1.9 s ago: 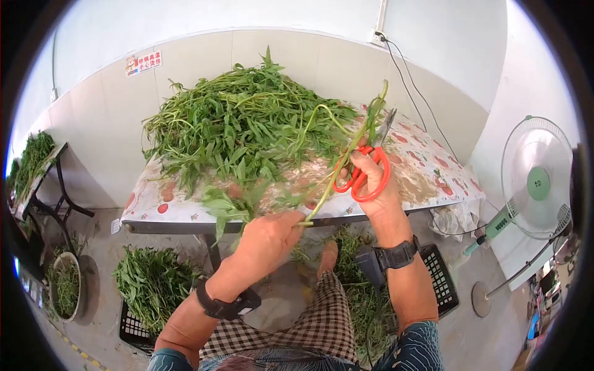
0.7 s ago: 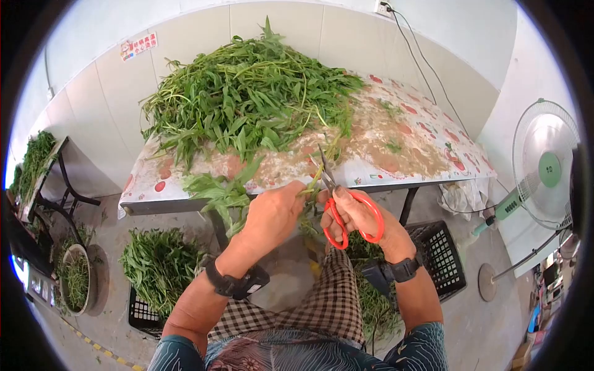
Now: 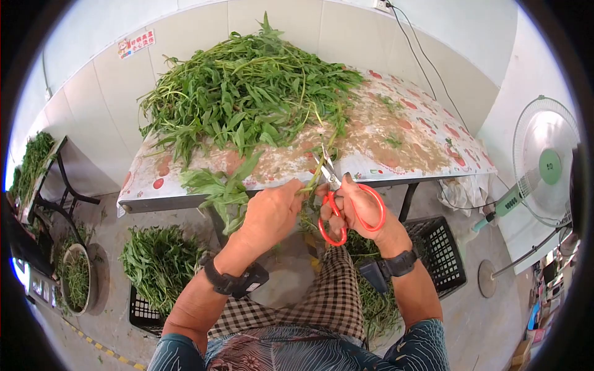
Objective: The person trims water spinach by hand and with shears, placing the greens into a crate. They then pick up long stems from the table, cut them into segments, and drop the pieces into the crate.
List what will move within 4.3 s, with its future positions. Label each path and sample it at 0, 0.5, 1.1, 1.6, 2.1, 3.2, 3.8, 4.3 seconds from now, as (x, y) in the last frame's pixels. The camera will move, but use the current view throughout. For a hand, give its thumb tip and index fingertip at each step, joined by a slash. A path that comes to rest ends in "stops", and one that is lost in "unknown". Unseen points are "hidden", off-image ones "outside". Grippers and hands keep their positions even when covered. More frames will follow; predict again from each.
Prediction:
red-handled scissors: (340, 193) (374, 188) (332, 140) (346, 207) (299, 252) (311, 246) (292, 257) (285, 253)
long branching water spinach stem: (309, 185) (278, 189) (236, 228) (221, 205) (249, 226) (277, 259) (281, 274) (274, 268)
left hand: (296, 200)/(297, 190) (286, 195)/(284, 191) (246, 233)/(252, 242) (222, 198)/(237, 191) (229, 209)/(250, 202) (256, 243)/(273, 244) (281, 257)/(290, 246) (280, 279)/(276, 267)
right hand: (349, 173)/(320, 196) (364, 182)/(356, 188) (330, 142)/(339, 131) (332, 222)/(326, 199) (283, 262)/(282, 247) (292, 252)/(298, 237) (280, 256)/(286, 241) (273, 255)/(276, 242)

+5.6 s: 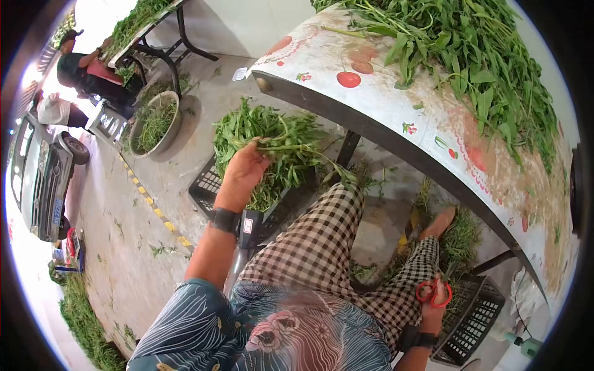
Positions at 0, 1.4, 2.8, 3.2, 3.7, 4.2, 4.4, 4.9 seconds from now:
red-handled scissors: (434, 289) (431, 279) (430, 279) (430, 278) (431, 283) (434, 282) (438, 283) (450, 324)
long branching water spinach stem: (290, 150) (274, 160) (255, 155) hidden hidden hidden hidden hidden
left hand: (253, 141)/(261, 138) (250, 170)/(253, 174) (226, 171)/(233, 177) (252, 147)/(251, 147) (256, 148)/(252, 145) (244, 159)/(247, 151) (252, 142)/(257, 138) (457, 153)/(451, 160)
right hand: (442, 280)/(439, 276) (438, 270)/(434, 265) (437, 269)/(433, 265) (437, 268)/(433, 264) (438, 272)/(435, 269) (437, 272)/(434, 270) (440, 275)/(437, 269) (451, 329)/(444, 313)

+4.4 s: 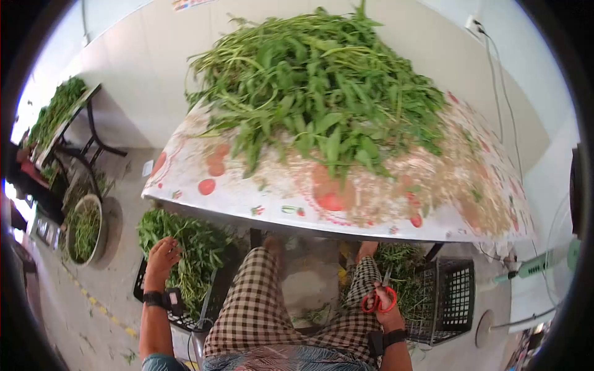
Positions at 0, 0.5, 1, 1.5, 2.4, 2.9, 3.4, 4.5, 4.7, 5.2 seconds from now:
red-handled scissors: (381, 295) (401, 324) (438, 144) (437, 154) (406, 111) (493, 192) (374, 297) (363, 311) (366, 312) (367, 304)
water spinach stem with leafy tip: hidden hidden hidden hidden (397, 117) (439, 185) (348, 230) (320, 225) (323, 228) (332, 236)
left hand: (168, 242)/(171, 238) (250, 244)/(265, 241) (343, 192)/(346, 186) (338, 196)/(342, 189) (342, 188)/(343, 179) (340, 189)/(343, 184) (349, 282)/(358, 273) (268, 305)/(276, 299) (271, 311)/(279, 307) (270, 317)/(272, 312)
right hand: (379, 288)/(375, 284) (404, 328)/(390, 318) (434, 151)/(432, 130) (435, 155)/(437, 149) (406, 106)/(409, 106) (485, 194)/(480, 172) (350, 308)/(354, 285) (358, 326)/(344, 295) (361, 321)/(344, 296) (362, 313)/(346, 288)

